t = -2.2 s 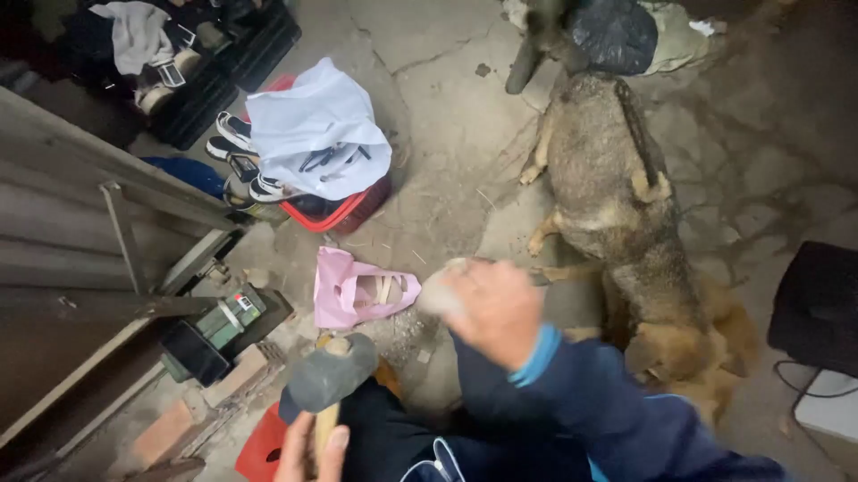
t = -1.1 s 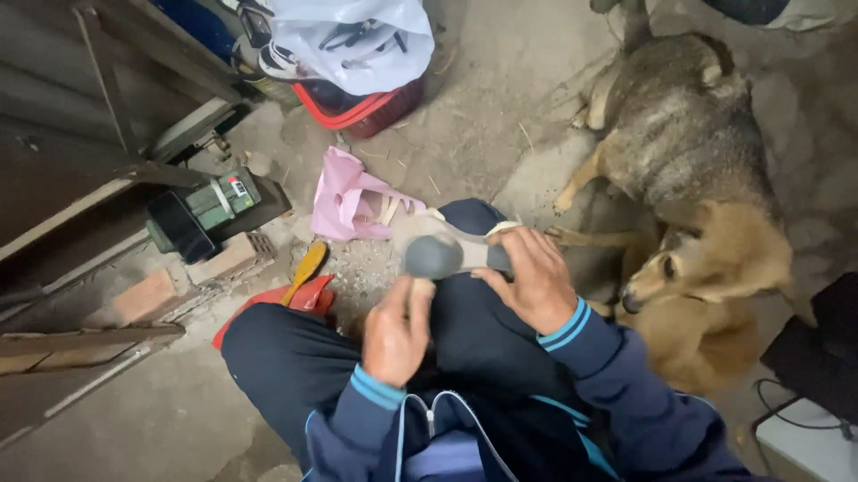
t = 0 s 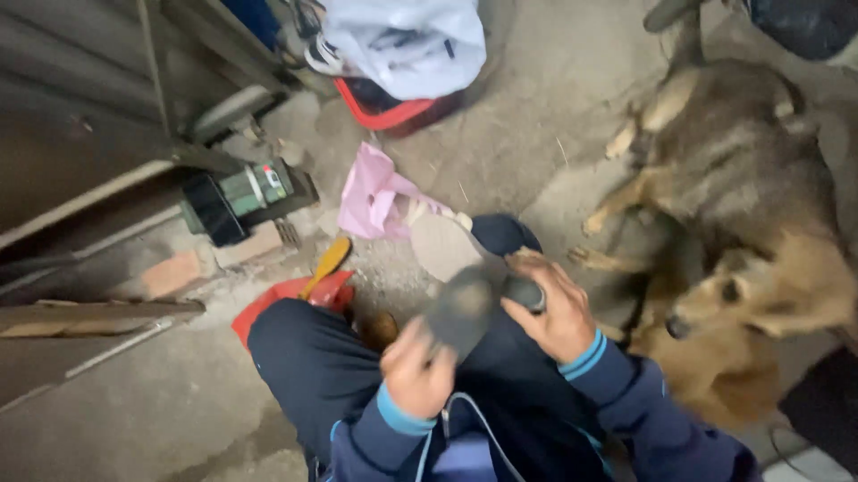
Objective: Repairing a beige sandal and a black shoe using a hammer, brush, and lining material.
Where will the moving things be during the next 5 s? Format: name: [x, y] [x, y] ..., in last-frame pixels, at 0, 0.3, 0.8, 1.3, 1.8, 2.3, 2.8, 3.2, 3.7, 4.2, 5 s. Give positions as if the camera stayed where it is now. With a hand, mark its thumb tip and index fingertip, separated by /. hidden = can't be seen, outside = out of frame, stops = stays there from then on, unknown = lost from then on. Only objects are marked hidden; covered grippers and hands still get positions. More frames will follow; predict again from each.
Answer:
rubber mallet with wooden handle: [456, 321] [483, 293] [437, 280] [413, 272] [456, 269] [444, 298] [453, 304] [479, 281] [438, 315] [440, 283] [412, 261]
beige strappy sandal: [469, 257] [491, 264] [507, 271] [508, 283] [519, 291] [515, 283] [535, 277] [527, 289] [501, 267] [529, 280] [496, 277]
left hand: [440, 338]/[441, 353] [480, 316]/[465, 326] [438, 299]/[429, 317] [413, 293]/[409, 309] [453, 292]/[441, 304] [441, 323]/[434, 334] [445, 326]/[441, 288] [469, 304]/[466, 280] [434, 340]/[435, 308] [428, 307]/[430, 296] [412, 281]/[400, 297]
right hand: [505, 298]/[512, 266] [520, 307]/[527, 271] [533, 312]/[547, 277] [541, 318]/[548, 283] [544, 319]/[550, 284] [542, 320]/[552, 283] [596, 279]/[563, 290] [558, 356]/[569, 270] [529, 315]/[540, 267] [557, 330]/[572, 281] [512, 324]/[537, 272]

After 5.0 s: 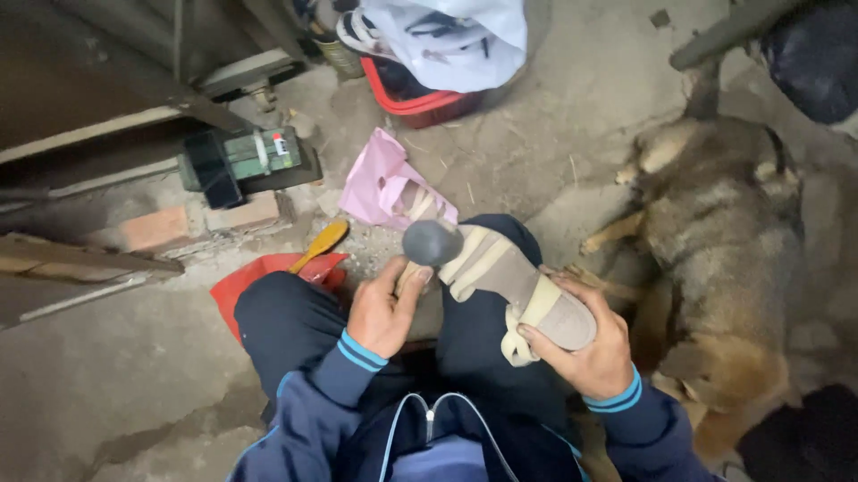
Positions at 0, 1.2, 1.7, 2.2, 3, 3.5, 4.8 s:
rubber mallet with wooden handle: [426, 253] [471, 292] [510, 336] [479, 314] [453, 269] [455, 265] [197, 418]
beige strappy sandal: [512, 281] [414, 245] [467, 256] [506, 266] [509, 280] [509, 265] [179, 355]
left hand: [424, 273]/[408, 288] [460, 321]/[449, 329] [492, 358]/[476, 369] [459, 338]/[442, 346] [453, 296]/[430, 312] [457, 287]/[449, 307] [194, 395]/[201, 397]
right hand: [522, 331]/[556, 282] [493, 304]/[516, 240] [514, 295]/[513, 251] [530, 322]/[560, 283] [534, 313]/[551, 275] [539, 305]/[556, 269] [438, 251]/[437, 247]

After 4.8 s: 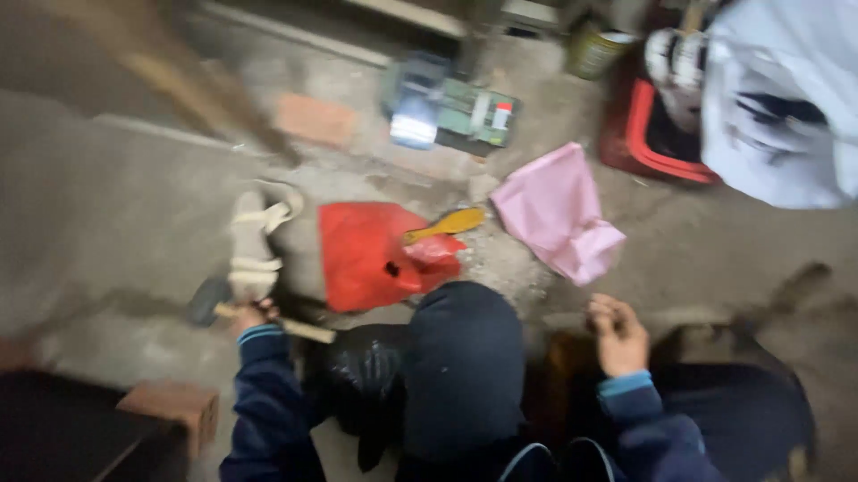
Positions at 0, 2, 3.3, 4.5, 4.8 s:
rubber mallet with wooden handle: [241, 313] hidden outside [716, 393] [723, 388]
beige strappy sandal: [255, 244] [303, 239] stops
beige strappy sandal: hidden [771, 409] [809, 475] [773, 419] [780, 417]
right hand: [594, 309]/[595, 304] [675, 388]/[691, 374] [827, 385]/[817, 360] [759, 449]/[761, 394] [740, 400]/[776, 385]

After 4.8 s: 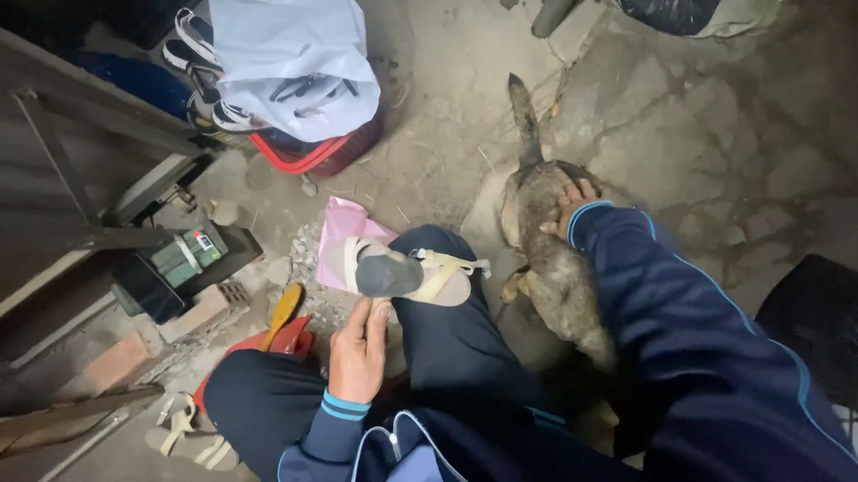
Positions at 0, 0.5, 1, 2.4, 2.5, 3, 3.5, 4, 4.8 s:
rubber mallet with wooden handle: [386, 283] [391, 280] [371, 285] [394, 302] [373, 299] [366, 267] [403, 263] [400, 259] [369, 293]
beige strappy sandal: [406, 273] [406, 273] [413, 267] [444, 278] [446, 274] [452, 281] [449, 287] [433, 277] [425, 271]
left hand: [381, 312]/[388, 302] [386, 306]/[390, 300] [369, 316]/[370, 333] [385, 317]/[383, 308] [371, 318]/[377, 338] [369, 289]/[356, 272] [391, 277]/[387, 271] [402, 281]/[390, 283] [366, 326]/[369, 334]
right hand: [535, 227]/[554, 189] [560, 247]/[577, 205] [438, 304]/[444, 251] [494, 314]/[492, 265] [495, 314]/[493, 265] [507, 317]/[498, 267] [497, 311]/[485, 259] [484, 309]/[473, 253] [458, 306]/[450, 254]

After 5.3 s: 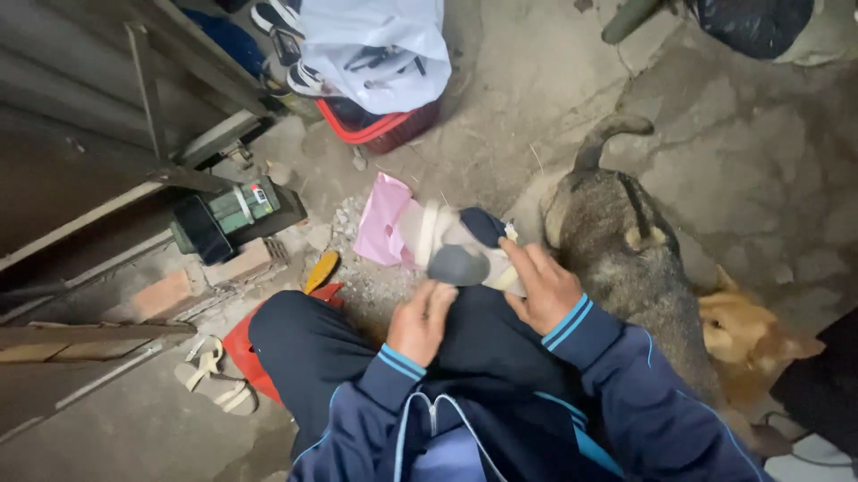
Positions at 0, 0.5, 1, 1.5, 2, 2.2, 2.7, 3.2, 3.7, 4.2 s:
rubber mallet with wooden handle: [453, 272] [457, 303] [443, 255] [452, 249] [367, 252] [413, 292] [462, 278] [435, 248] [413, 255] [428, 263]
beige strappy sandal: [463, 242] [463, 244] [469, 241] [495, 277] [485, 280] [479, 261] [489, 261] [501, 273] [504, 264] [490, 237]
left hand: [446, 289]/[441, 302] [452, 312]/[454, 308] [441, 285]/[438, 299] [450, 268]/[438, 259] [375, 282]/[365, 311] [414, 304]/[404, 287] [451, 289]/[448, 286] [426, 264]/[424, 262] [418, 274]/[417, 282] [427, 283]/[419, 296]
right hand: [504, 285]/[502, 241] [506, 300]/[504, 243] [494, 297]/[503, 248] [527, 326]/[517, 277] [514, 289]/[507, 261] [512, 249]/[497, 261] [526, 255]/[522, 278] [544, 267]/[540, 294] [552, 268]/[543, 294] [539, 241]/[530, 265]

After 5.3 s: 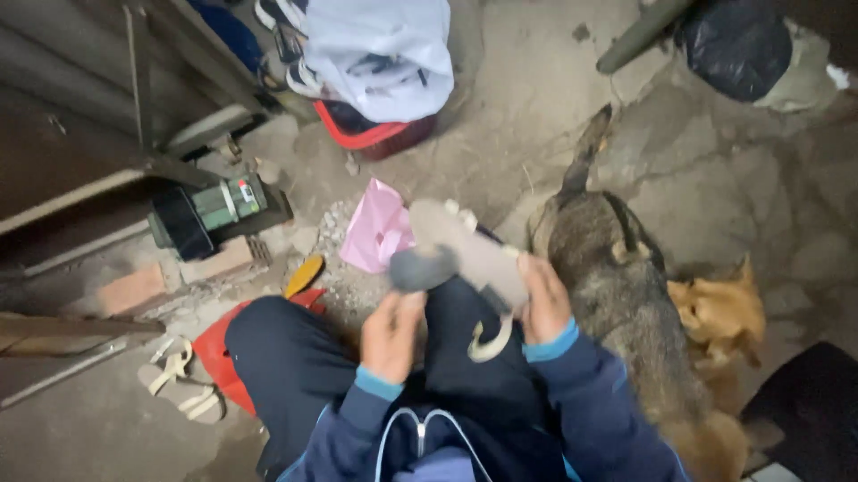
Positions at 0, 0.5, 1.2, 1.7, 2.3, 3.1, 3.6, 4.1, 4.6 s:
rubber mallet with wooden handle: [418, 276] [359, 277] [358, 367] [352, 306] [351, 260] [364, 249] [361, 247] [361, 360] [343, 336]
beige strappy sandal: [469, 256] [425, 272] [406, 308] [387, 311] [392, 303] [400, 274] [399, 255] [380, 302] [385, 284]
left hand: [420, 294]/[416, 314] [416, 306]/[403, 321] [373, 405]/[315, 319] [365, 325]/[343, 293] [354, 286]/[333, 248] [391, 262]/[353, 239] [375, 257]/[358, 240] [370, 372]/[359, 335] [362, 342]/[343, 316]
right hand: [515, 250]/[506, 250] [455, 362]/[467, 315] [410, 248]/[393, 233] [391, 240]/[380, 227] [402, 270]/[400, 247] [424, 228]/[386, 226] [425, 221]/[392, 215] [416, 322]/[414, 294] [379, 273]/[370, 283]

